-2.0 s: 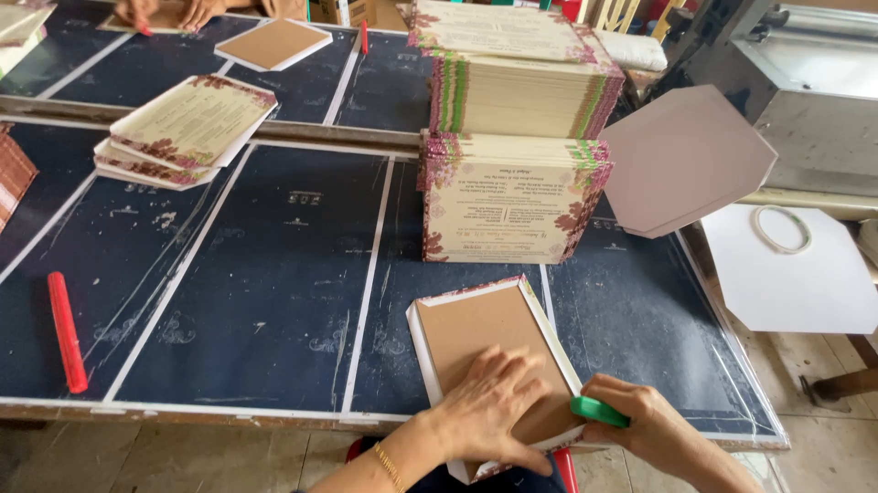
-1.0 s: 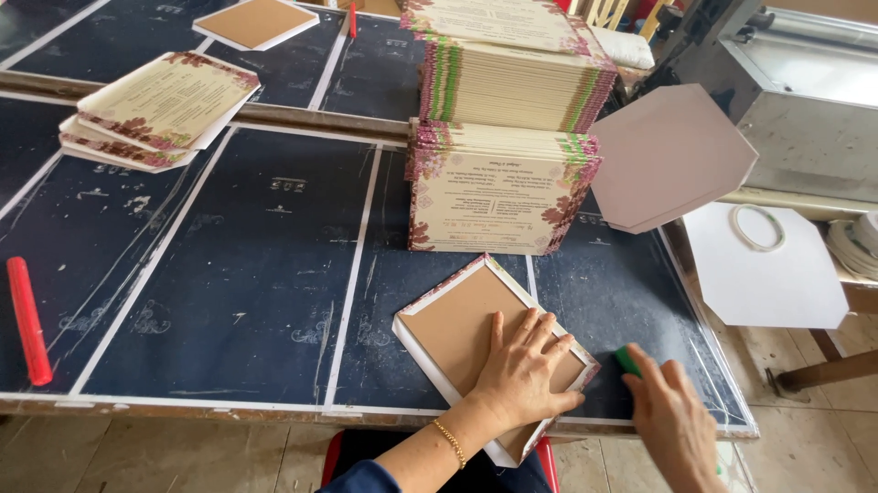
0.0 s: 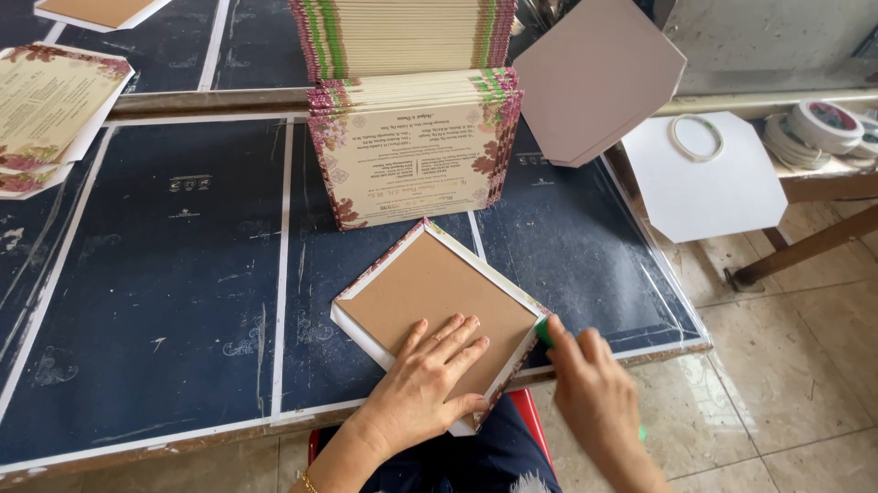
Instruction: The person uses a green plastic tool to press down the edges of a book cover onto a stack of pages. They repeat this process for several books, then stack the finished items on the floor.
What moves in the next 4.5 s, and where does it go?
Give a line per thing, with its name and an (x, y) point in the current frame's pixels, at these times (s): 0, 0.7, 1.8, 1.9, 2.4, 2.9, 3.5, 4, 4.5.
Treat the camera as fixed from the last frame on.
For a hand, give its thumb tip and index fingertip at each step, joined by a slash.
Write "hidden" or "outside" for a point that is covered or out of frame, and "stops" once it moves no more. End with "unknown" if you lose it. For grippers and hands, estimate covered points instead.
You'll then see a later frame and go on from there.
green plastic folding tool: (551, 337) (572, 407) (586, 297) (542, 323) (466, 383) (606, 282) (604, 282) (345, 404) (516, 254)
floral cover with brown cardboard backing: (439, 320) (479, 343) (476, 295) (477, 293) (477, 290) (473, 317) (386, 278) (403, 339) (434, 351)
left hand: (486, 403)/(487, 340) (486, 449)/(444, 355) (506, 354)/(494, 286) (507, 351)/(492, 284) (412, 339)/(456, 316) (496, 395)/(486, 365) (320, 266)/(328, 265) (276, 237)/(292, 215) (435, 365)/(428, 272)
right hand: (556, 357)/(554, 320) (564, 401)/(565, 379) (585, 307)/(584, 284) (547, 341)/(539, 308) (477, 403)/(461, 366) (603, 293)/(608, 267) (602, 290)/(604, 264) (329, 410)/(280, 381) (519, 268)/(515, 244)

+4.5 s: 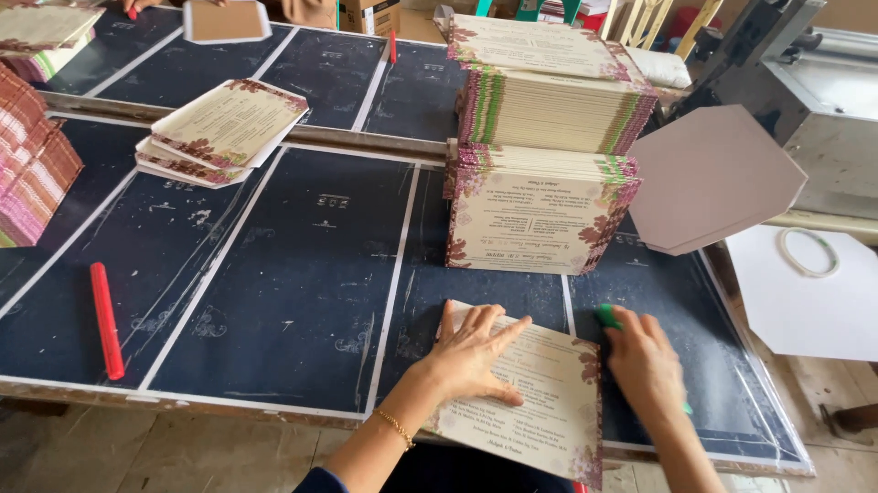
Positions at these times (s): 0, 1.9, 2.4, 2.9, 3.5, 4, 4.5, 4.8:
green plastic folding tool: (612, 322) hidden hidden (605, 345) (429, 381) (431, 387) (416, 375) (442, 372)
floral cover with brown cardboard backing: (519, 393) (544, 229) stops
floral cover with brown cardboard backing: (229, 122) (226, 120) (232, 152) (288, 236) (341, 318) (343, 322) (345, 319) (308, 257)
left hand: (525, 405)/(528, 317) (246, 154)/(244, 155) (252, 188)/(246, 188) (286, 275)/(279, 285) (377, 365)/(371, 376) (377, 417)/(374, 372) (380, 403)/(411, 366) (229, 322)/(270, 279)

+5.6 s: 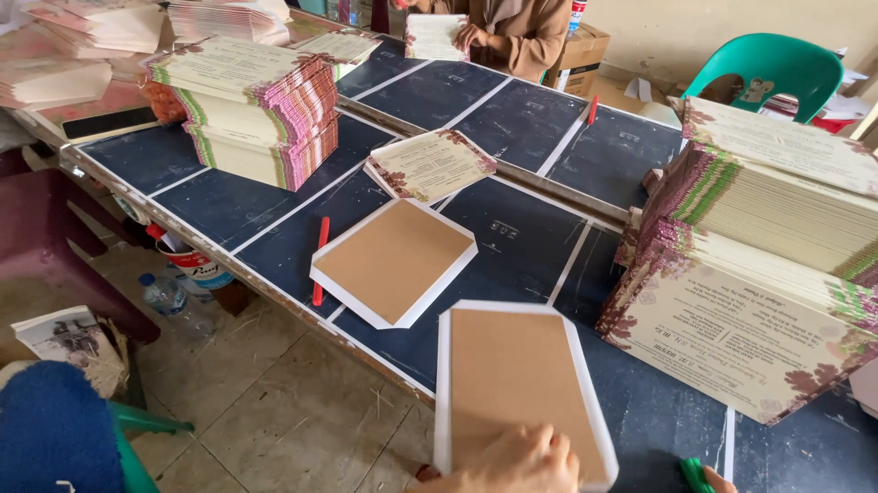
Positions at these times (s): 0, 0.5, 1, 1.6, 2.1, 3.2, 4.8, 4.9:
green plastic folding tool: (587, 423) (600, 414) (538, 435) (488, 445) outside outside hidden outside
floral cover with brown cardboard backing: (519, 394) (507, 356) (511, 353) (509, 360) (550, 429) (690, 489) outside (563, 461)
left hand: (560, 466)/(550, 465) (578, 425)/(570, 375) (505, 428)/(522, 389) (487, 362)/(505, 350) outside/(530, 451) outside outside outside

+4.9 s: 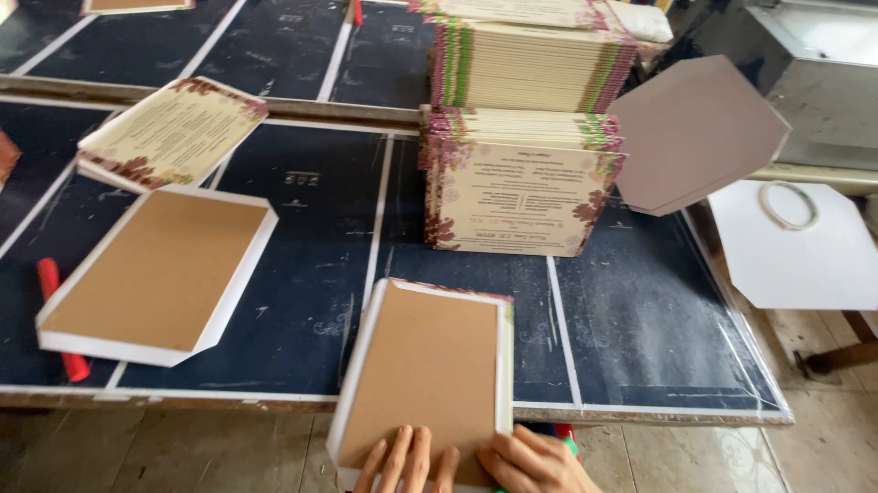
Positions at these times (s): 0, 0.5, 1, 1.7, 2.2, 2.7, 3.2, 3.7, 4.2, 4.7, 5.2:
green plastic folding tool: (569, 445) (487, 387) (466, 349) (432, 340) (384, 413) (516, 477) (650, 429) (652, 386) (585, 393) (585, 372) (492, 401)
floral cover with brown cardboard backing: (429, 386) (379, 359) (361, 310) (357, 306) (359, 304) (433, 385) (528, 378) (553, 332) (553, 325) (554, 327) (556, 332)
left hand: (442, 456)/(449, 452) (430, 431)/(429, 422) (438, 349)/(416, 295) (398, 392)/(396, 338) (355, 331)/(382, 315) (408, 421)/(379, 355) (531, 484)/(521, 419) (571, 398)/(574, 331) (556, 398)/(566, 339) (509, 391)/(521, 352) (491, 293)/(475, 269)
right hand: (492, 465)/(484, 456) (467, 404)/(472, 385) (469, 341)/(456, 318) (450, 358)/(434, 322) (395, 428)/(369, 381) (516, 448)/(510, 446) (620, 451)/(624, 410) (647, 399)/(647, 366) (595, 411)/(595, 373) (586, 405)/(585, 371) (494, 412)/(502, 381)

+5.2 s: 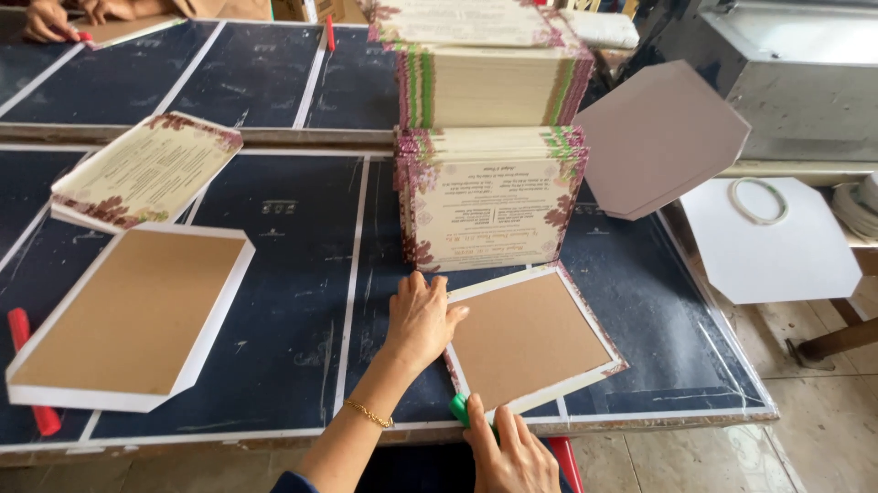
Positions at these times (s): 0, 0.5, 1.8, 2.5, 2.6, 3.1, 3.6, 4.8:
green plastic folding tool: (466, 414) (509, 407) hidden (524, 197) (530, 206) (513, 321) (455, 335) (326, 389)
floral cover with brown cardboard backing: (528, 338) (506, 354) (528, 339) (479, 222) (480, 222) (471, 215) stops
floral cover with brown cardboard backing: (134, 314) (134, 314) (134, 314) (165, 309) (195, 317) (312, 399) (293, 360) (270, 334)
left hand: (462, 304)/(445, 282) (454, 446)/(454, 406) (440, 354)/(429, 380) (225, 310)/(209, 286) (247, 325)/(234, 296) (341, 451)/(341, 426) (369, 374)/(344, 363) (309, 394)/(292, 362)
right hand: (470, 425)/(475, 393) (503, 434)/(483, 406) unknown

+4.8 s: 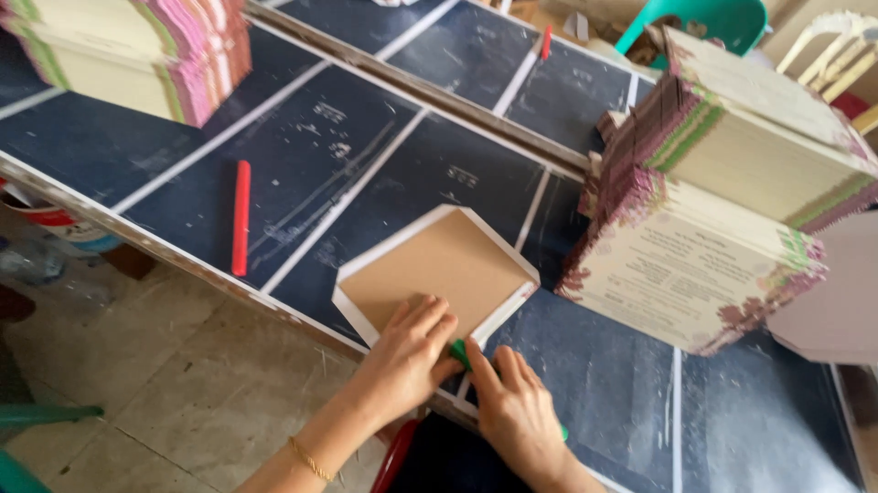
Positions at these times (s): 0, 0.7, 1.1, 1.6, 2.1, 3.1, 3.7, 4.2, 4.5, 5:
green plastic folding tool: (473, 362) (493, 311) (482, 417) (526, 421) (579, 327) (550, 323) (488, 428) (557, 409) (582, 321) (516, 314)
floral cover with brown cardboard backing: (435, 285) (436, 282) (468, 307) (451, 335) (446, 292) (459, 283) (467, 310) (467, 342) (461, 300) (444, 285)
left hand: (455, 357)/(452, 320) (411, 344)/(437, 325) (404, 318)/(402, 293) (458, 430)/(459, 407) (518, 357)/(501, 308) (474, 351)/(480, 320) (440, 339)/(417, 308) (446, 440)/(435, 404) (489, 364)/(483, 302) (487, 332)/(474, 280)
right hand: (489, 365)/(474, 330) (502, 339)/(497, 306) (452, 428)/(477, 383) (508, 430)/(526, 419) (566, 340)/(567, 322) (538, 350)/(535, 315) (451, 434)/(496, 395) (533, 416)/(549, 405) (550, 340)/(571, 319) (521, 314)/(522, 289)

